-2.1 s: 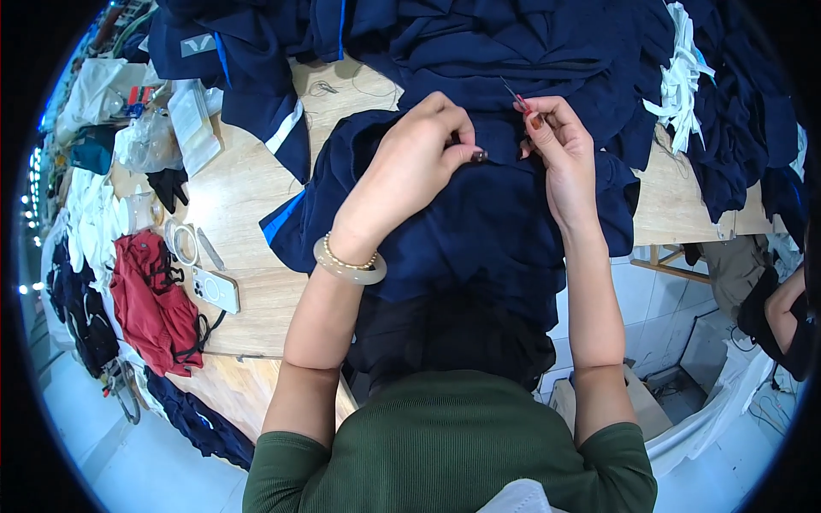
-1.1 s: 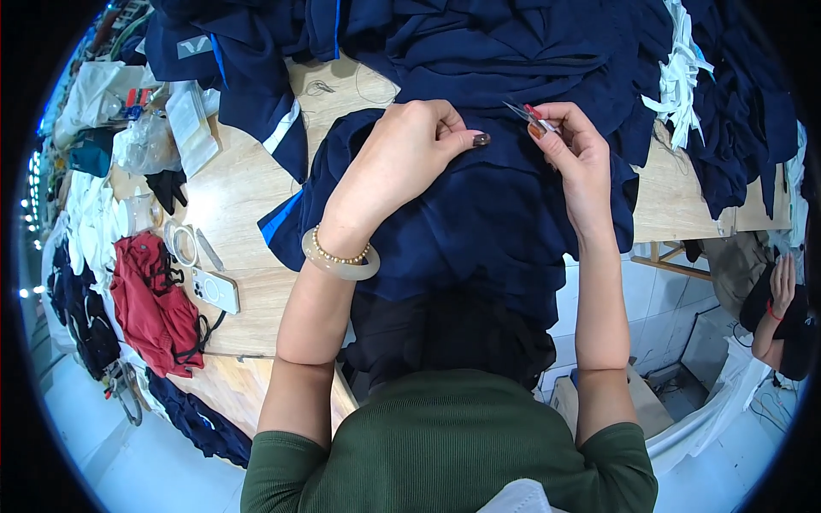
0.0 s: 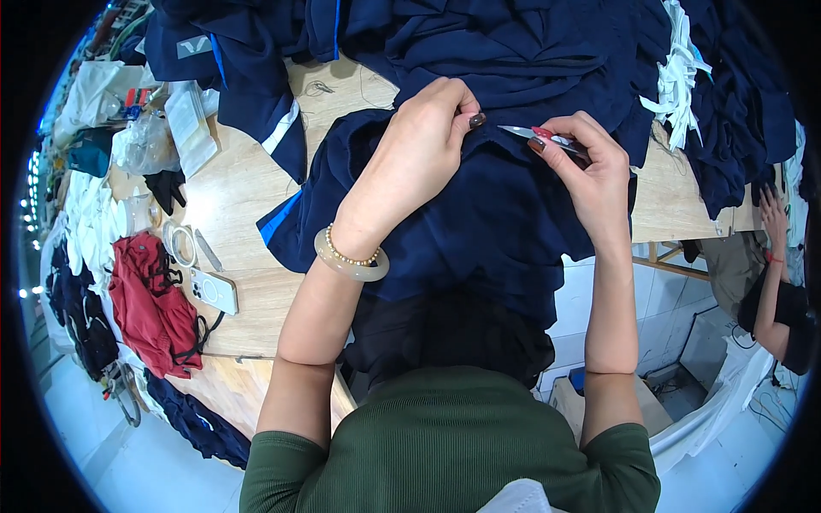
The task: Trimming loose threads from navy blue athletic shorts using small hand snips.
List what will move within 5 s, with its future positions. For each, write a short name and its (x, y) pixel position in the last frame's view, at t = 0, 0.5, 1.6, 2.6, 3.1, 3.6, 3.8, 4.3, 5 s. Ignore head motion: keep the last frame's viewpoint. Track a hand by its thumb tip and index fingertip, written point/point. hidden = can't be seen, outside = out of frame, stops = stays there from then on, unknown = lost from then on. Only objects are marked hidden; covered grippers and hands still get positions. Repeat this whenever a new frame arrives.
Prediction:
small red-handled thread snips: (540, 136) (525, 144) (517, 140) (512, 137) (514, 138) (525, 134) (517, 131) (520, 129) (495, 129)
navy blue athletic shorts: (464, 212) (464, 212) (460, 213) (459, 213) (458, 212) (456, 212) (456, 212) (449, 213) (447, 214)
left hand: (467, 112)/(468, 111) (461, 130)/(464, 128) (458, 127)/(459, 128) (466, 122)/(461, 125) (465, 118)/(460, 124) (453, 110)/(451, 117) (450, 114)/(446, 119) (433, 128)/(433, 126) (441, 117)/(437, 126)
right hand: (539, 141)/(546, 133) (526, 152)/(534, 141) (518, 150)/(527, 140) (512, 147)/(526, 137) (513, 147)/(526, 137) (524, 143)/(536, 134) (517, 141)/(527, 131) (520, 140)/(524, 129) (501, 138)/(511, 123)

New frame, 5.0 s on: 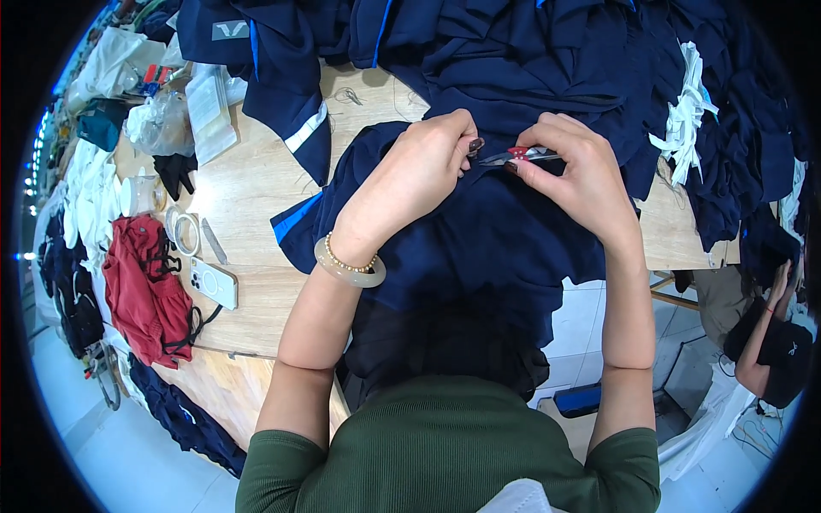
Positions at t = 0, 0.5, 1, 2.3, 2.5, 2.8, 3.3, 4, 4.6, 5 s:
small red-handled thread snips: (518, 155) (519, 151) (592, 148) (670, 199) (662, 190) (633, 167) (659, 172) (578, 185) (593, 141) (609, 163)
navy blue athletic shorts: (464, 231) (465, 229) (466, 228) (474, 233) (468, 233) (464, 227) (473, 228) (473, 231) (477, 231) (486, 230)
left hand: (468, 138)/(463, 146) (466, 140)/(461, 147) (430, 132)/(433, 119) (282, 160)/(301, 153) (264, 159)/(281, 146) (306, 154)/(314, 143) (341, 134)/(349, 119) (469, 185)/(470, 178) (501, 163)/(508, 147) (489, 152)/(488, 145)
right hand: (523, 164)/(533, 151) (523, 161)/(532, 149) (592, 153)/(588, 148) (659, 193)/(652, 181) (663, 191)/(652, 176) (618, 165)/(616, 159) (642, 176)/(638, 166) (558, 187)/(549, 176) (575, 149)/(563, 141) (593, 166)/(579, 158)

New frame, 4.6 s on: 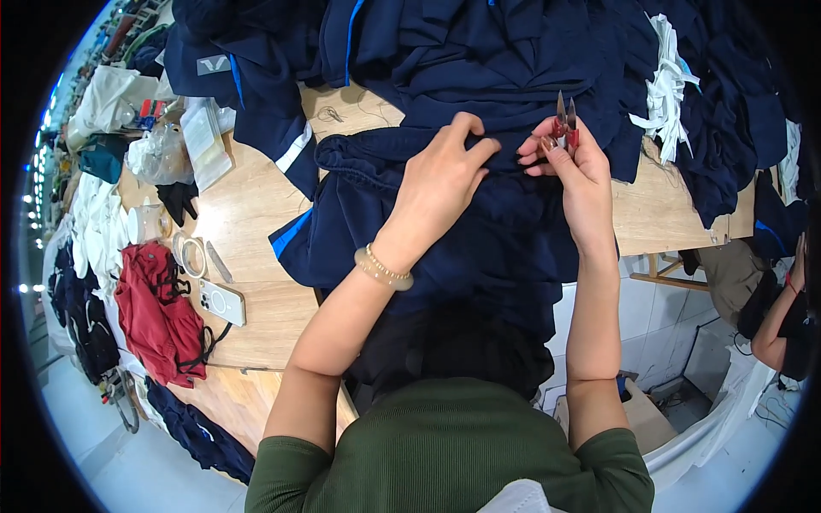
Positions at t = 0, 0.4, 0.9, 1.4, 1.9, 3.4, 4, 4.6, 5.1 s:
small red-handled thread snips: (566, 128) (586, 148) (513, 180) (511, 177) (541, 161) (515, 179) (513, 121) (493, 127) (488, 113)
navy blue athletic shorts: (462, 231) (470, 229) (470, 231) (469, 231) (470, 230) (468, 231) (434, 231) stops
left hand: (479, 162)/(483, 146) (465, 153)/(464, 147) (477, 175)/(472, 151) (476, 175)/(471, 154) (491, 161)/(487, 146) (484, 136)/(480, 135) (352, 180)/(341, 141) (380, 165)/(399, 136) (370, 167)/(368, 139)
right hand: (549, 138)/(536, 133) (570, 153)/(555, 147) (515, 189)/(514, 199) (510, 183)/(510, 195) (537, 170)/(533, 174) (510, 183)/(526, 186) (521, 132)/(508, 126) (494, 139)/(490, 130) (492, 116)/(487, 115)

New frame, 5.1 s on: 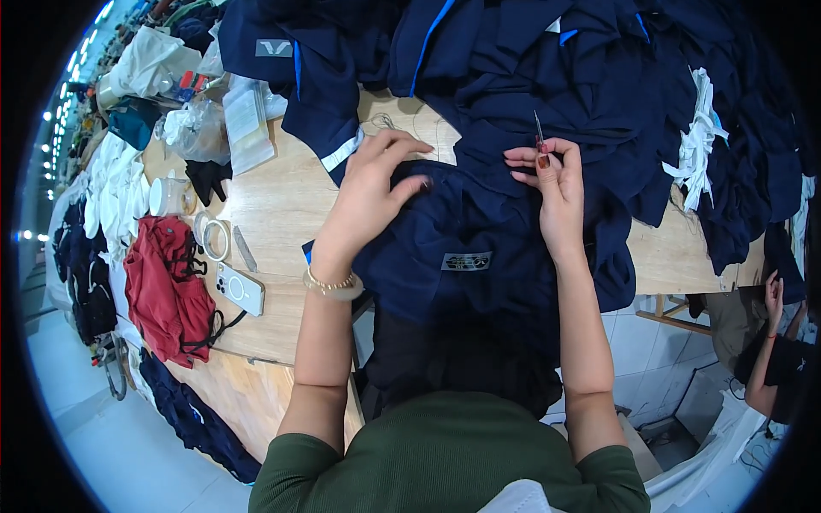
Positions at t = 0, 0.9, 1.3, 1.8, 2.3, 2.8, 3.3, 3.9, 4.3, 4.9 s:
small red-handled thread snips: (541, 146) (509, 189) (496, 203) (486, 204) (484, 202) (488, 206) (486, 201) (492, 197) (502, 197) (499, 201)
left hand: (423, 179)/(425, 152) (436, 192)/(431, 192) (439, 198)/(440, 196) (443, 206)/(442, 204) (445, 207)/(442, 206) (446, 206)/(442, 203) (448, 209)/(447, 204) (427, 206)/(430, 205) (347, 196)/(340, 179) (403, 159)/(410, 149)
right hand: (545, 151)/(539, 148) (527, 182)/(505, 195) (506, 201)/(496, 222) (496, 202)/(484, 222) (494, 198)/(482, 220) (497, 200)/(486, 224) (496, 197)/(485, 218) (499, 196)/(490, 216) (509, 191)/(497, 213) (507, 197)/(496, 220)

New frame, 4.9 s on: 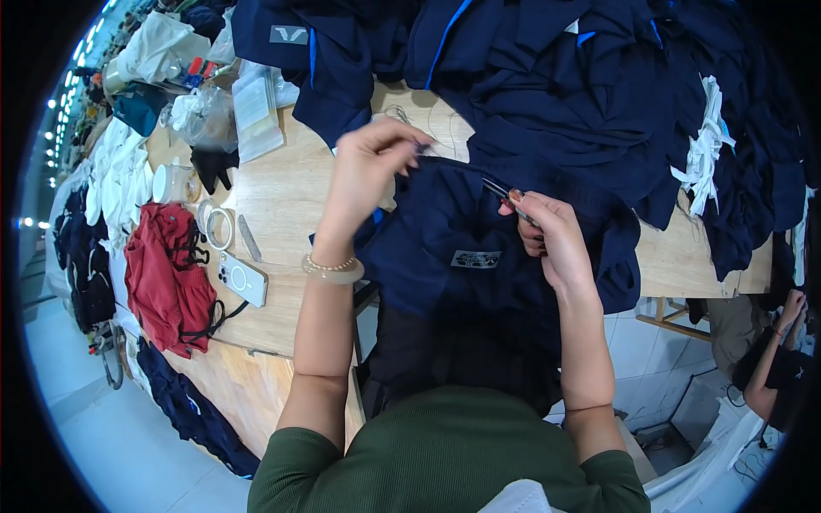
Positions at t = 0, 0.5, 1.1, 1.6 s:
small red-handled thread snips: (511, 198) (512, 197) (553, 173) (475, 186)
left hand: (415, 152)/(423, 142) (435, 176)/(441, 125) (435, 182)/(441, 180) (453, 249)/(458, 239)
right hand: (518, 193)/(507, 216) (520, 193)/(508, 216) (538, 176)/(537, 181) (456, 190)/(463, 210)

